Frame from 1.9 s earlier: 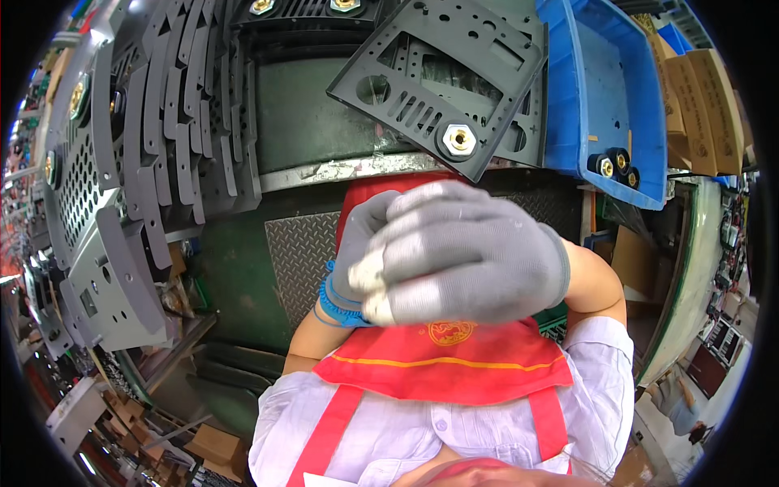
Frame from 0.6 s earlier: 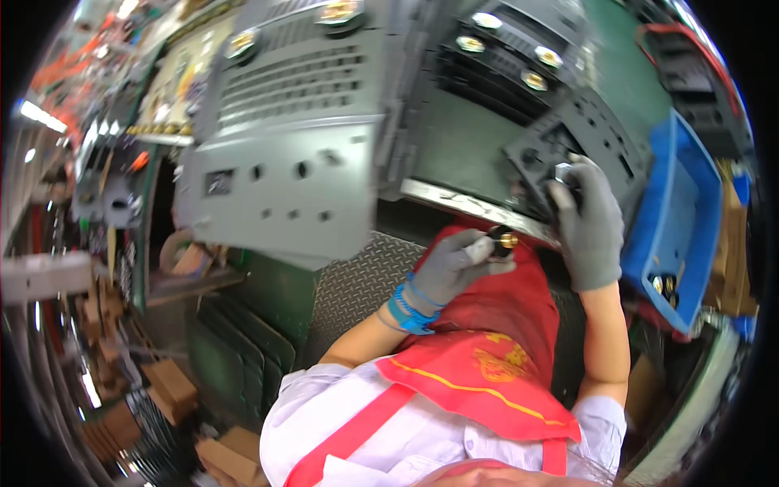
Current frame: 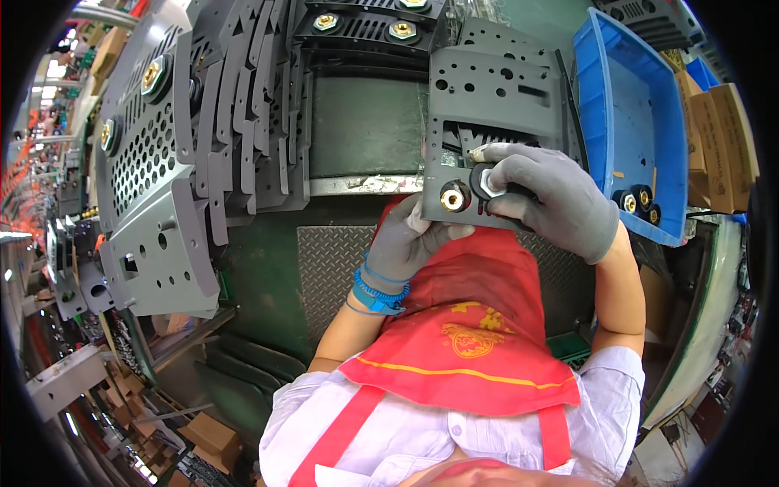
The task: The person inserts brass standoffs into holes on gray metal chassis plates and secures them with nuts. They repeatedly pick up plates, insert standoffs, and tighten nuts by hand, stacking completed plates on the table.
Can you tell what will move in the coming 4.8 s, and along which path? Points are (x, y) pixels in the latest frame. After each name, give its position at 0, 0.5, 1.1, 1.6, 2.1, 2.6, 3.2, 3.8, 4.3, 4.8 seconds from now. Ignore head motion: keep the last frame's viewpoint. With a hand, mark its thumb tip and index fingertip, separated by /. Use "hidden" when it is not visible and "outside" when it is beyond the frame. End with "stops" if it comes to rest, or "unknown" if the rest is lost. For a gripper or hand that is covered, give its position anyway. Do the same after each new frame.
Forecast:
gray metal chassis plate: (493, 131) (495, 130) (496, 113) (506, 125) (505, 128) (503, 130) (508, 126) (497, 126) (484, 123) (382, 7)
brass standoff with black collar: (454, 197) (459, 183) (447, 171) (449, 178) (450, 181) (449, 180) (449, 178) (454, 180) (436, 169) (339, 14)
silver hex nut with black washer: (488, 181) (489, 172) (447, 171) (450, 178) (452, 182) (451, 180) (455, 178) (454, 179) (436, 169) (339, 15)
left hand: (418, 210)/(454, 187) (428, 204)/(458, 182) (432, 187)/(454, 164) (434, 197)/(450, 172) (432, 197)/(449, 178) (429, 201)/(452, 184) (428, 199)/(448, 174) (432, 197)/(452, 176) (409, 190)/(434, 167) (327, 95)/(355, 68)
right hand: (497, 208)/(502, 183) (499, 200)/(504, 175) (475, 193)/(461, 169) (471, 198)/(458, 177) (473, 202)/(458, 183) (469, 199)/(460, 187) (474, 200)/(467, 174) (470, 197)/(458, 177) (500, 204)/(506, 187) (386, 60)/outside

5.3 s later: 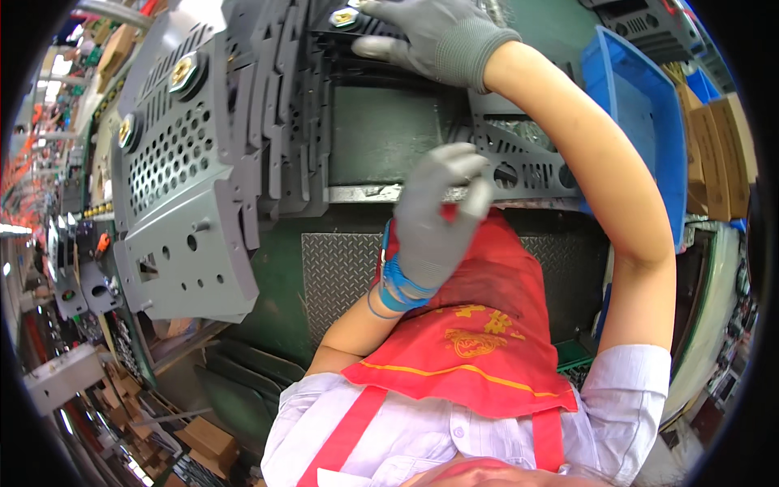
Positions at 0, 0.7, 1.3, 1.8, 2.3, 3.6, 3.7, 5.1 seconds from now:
gray metal chassis plate: (377, 15) outside outside hidden hidden hidden hidden hidden
gray metal chassis plate: (517, 134) (528, 125) (511, 120) (511, 120) (511, 120) (502, 160) (500, 163) (504, 148)
brass standoff with black collar: (344, 17) outside outside hidden hidden hidden hidden hidden
silver hex nut with black washer: (344, 18) outside outside hidden hidden hidden hidden hidden
brass standoff with black collar: hidden (618, 185) (581, 216) (501, 217) (474, 216) (476, 214) (476, 220) (476, 192)
silver hex nut with black washer: hidden hidden hidden (501, 224) (474, 223) (498, 182) (497, 186) (476, 192)
left hand: (477, 179)/(479, 149) (474, 183)/(483, 167) (522, 244)/(543, 218) (455, 222)/(477, 223) (429, 228)/(464, 211) (448, 218)/(477, 201) (445, 215)/(476, 203) (435, 195)/(468, 186)
right hand: (366, 39)/outside (601, 200)/(595, 165) (564, 231)/(539, 197) (490, 298)/(478, 297) (475, 257)/(482, 222) (503, 201)/(508, 182) (503, 203)/(508, 184) (495, 221)/(490, 191)

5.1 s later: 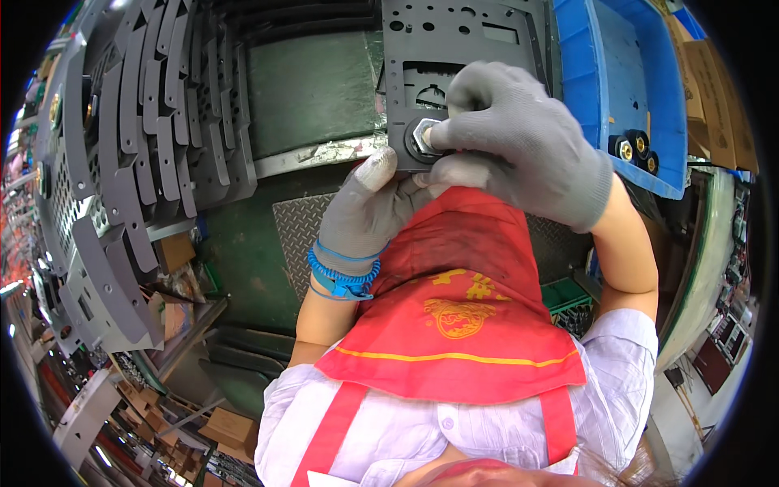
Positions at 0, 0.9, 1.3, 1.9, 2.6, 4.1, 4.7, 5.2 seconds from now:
gray metal chassis plate: (460, 79) (467, 76) (468, 74) (468, 67) (452, 52) (452, 52) (446, 64) (442, 89)
brass standoff with black collar: (428, 138) (434, 135) (437, 134) (410, 110) (388, 86) (388, 86) (381, 93) (372, 126)
silver hex nut with black washer: (427, 138) (436, 137) (436, 134) (409, 111) (387, 87) (387, 87) (381, 94) (371, 126)
brass standoff with black collar: (639, 144) (639, 144) (639, 144) (639, 144) (515, 196) (410, 184) (470, 160) (467, 163)
silver hex nut with black washer: hidden hidden hidden hidden hidden (426, 186) (478, 62) (470, 85)
left hand: (377, 148)/(423, 131) (387, 144)/(435, 128) (382, 145)/(433, 133) (341, 134)/(388, 118) (480, 211)/(511, 191) (377, 191)/(430, 167) (440, 157)/(472, 151) (442, 172)/(469, 150)
right hand: (458, 171)/(446, 135) (451, 171)/(446, 140) (454, 151)/(471, 122) (651, 128)/(649, 94) (550, 218)/(521, 138) (440, 230)/(446, 195) (479, 85)/(491, 65) (470, 109)/(484, 88)

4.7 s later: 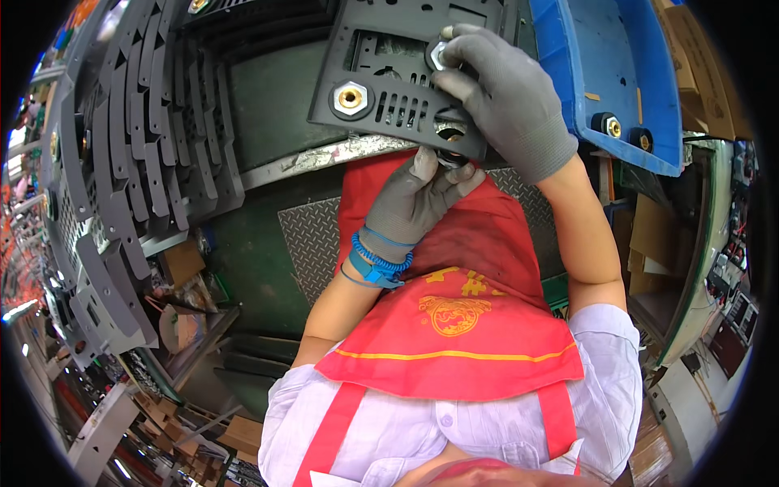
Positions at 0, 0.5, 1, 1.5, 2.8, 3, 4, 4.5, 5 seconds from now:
gray metal chassis plate: (411, 61) (412, 86) (415, 70) (417, 65) (418, 63) (415, 65) outside outside outside
gray metal chassis plate: hidden hidden hidden hidden hidden hidden (418, 45) (434, 44) (436, 66)
brass standoff with black collar: (351, 97) (346, 131) (339, 101) (338, 97) (336, 95) (335, 93) (200, 3) outside outside
silver hex nut with black washer: (351, 99) (346, 131) (339, 102) (338, 98) (336, 96) (335, 94) (200, 5) outside outside
brass standoff with black collar: (452, 155) (449, 157) (433, 149) (435, 137) (435, 137) (434, 136) outside outside outside
silver hex nut with black washer: (442, 55) (433, 79) (437, 123) (433, 137) (433, 137) (433, 135) outside outside outside
brass standoff with black collar: (607, 125) (607, 125) (607, 125) (607, 125) (607, 125) (607, 125) (607, 125) (607, 125) (622, 94)
left hand: (417, 154)/(451, 145) (420, 169)/(449, 144) (399, 166)/(441, 141) (401, 151)/(431, 127) (400, 154)/(430, 129) (396, 149)/(428, 128) (339, 146)/(367, 120) (459, 139)/(461, 104) (446, 165)/(452, 147)
right hand: (446, 78)/(455, 56) (437, 103)/(448, 80) (455, 146)/(451, 120) (457, 158)/(443, 138) (450, 149)/(463, 125) (461, 156)/(484, 134) outside outside (621, 105)/(620, 78)

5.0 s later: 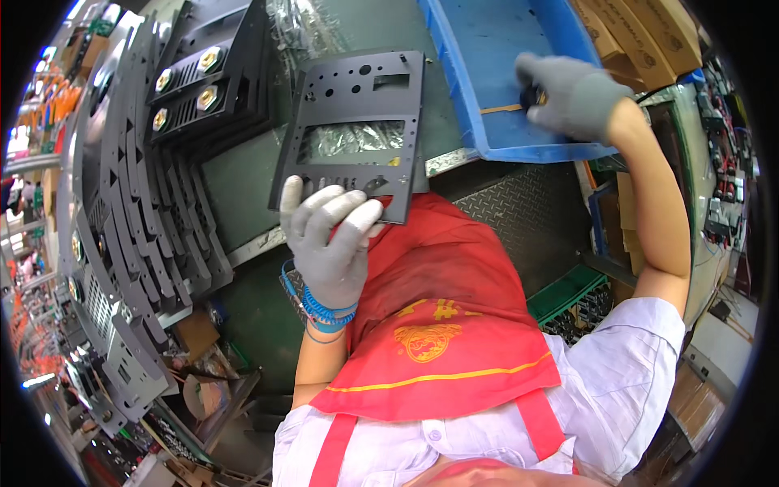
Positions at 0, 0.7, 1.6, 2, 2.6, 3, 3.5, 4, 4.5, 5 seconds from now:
gray metal chassis plate: (353, 138) (352, 141) (352, 141) (352, 141) (352, 141) (364, 158) (380, 174) (368, 175) (374, 169) (374, 165)
brass standoff with black collar: (533, 96) (390, 228) (354, 256) (337, 262) (335, 241) (355, 230) (364, 229) (345, 216) stops
silver hex nut with black washer: hidden hidden (354, 263) (337, 269) (339, 235) (344, 166) (359, 192) (334, 221) stops
left hand: (383, 218)/(382, 203) (391, 262)/(373, 238) (324, 269)/(351, 228) (298, 277)/(333, 235) (310, 259)/(345, 227) (329, 238)/(353, 216) (340, 248)/(371, 212) (312, 240)/(339, 204) (321, 234)/(351, 207) (319, 231)/(351, 203)
right hand: (541, 105)/(536, 78) (402, 219)/(376, 205) (397, 212)/(377, 199) (380, 207)/(377, 183) (349, 247)/(340, 227) (349, 189)/(348, 169) (374, 209)/(368, 188) (360, 236)/(339, 217) (361, 230)/(340, 218) (356, 233)/(342, 210)

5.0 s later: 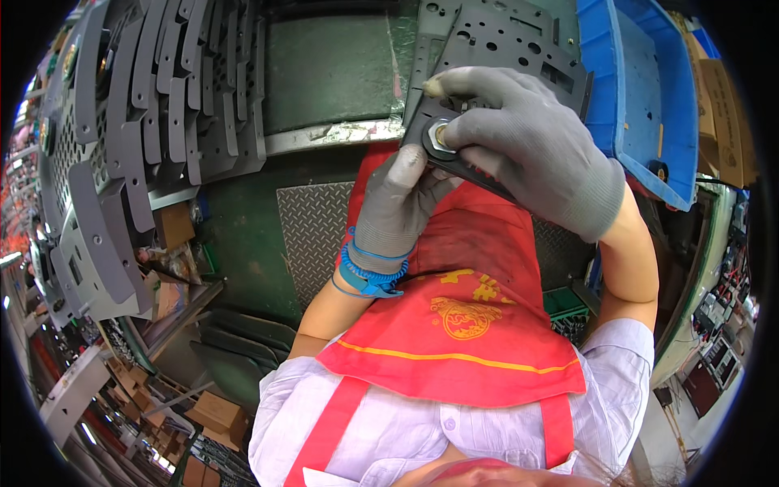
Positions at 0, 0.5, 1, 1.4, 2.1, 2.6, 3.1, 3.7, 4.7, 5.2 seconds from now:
gray metal chassis plate: (502, 103) (505, 96) (503, 93) (496, 99) (492, 94) (481, 102) (489, 85) (488, 68) stops
brass standoff with black collar: (443, 136) (447, 134) (444, 135) (433, 131) (425, 121) (420, 112) (415, 102) (417, 91) stops
silver hex nut with black washer: (442, 136) (450, 134) (449, 134) (439, 130) (434, 119) (425, 125) (415, 102) (417, 91) stops
brass standoff with black collar: (657, 172) (657, 172) (657, 172) (657, 172) (657, 172) (657, 172) (657, 172) (657, 172) (659, 175) (530, 192)
left hand: (406, 145)/(446, 131) (403, 144)/(437, 124) (402, 152)/(431, 130) (386, 141)/(422, 119) (375, 134)/(411, 113) (373, 134)/(410, 110) (363, 144)/(403, 129) (382, 162)/(406, 139) (560, 195)/(573, 174) (514, 206)/(517, 166)
right hand: (460, 165)/(460, 132) (457, 149)/(452, 112) (455, 153)/(445, 109) (468, 143)/(433, 86) (456, 121)/(420, 83) (438, 117)/(428, 86) (672, 163)/(673, 141) (662, 167)/(660, 137) (610, 202)/(634, 100) (553, 182)/(531, 135)

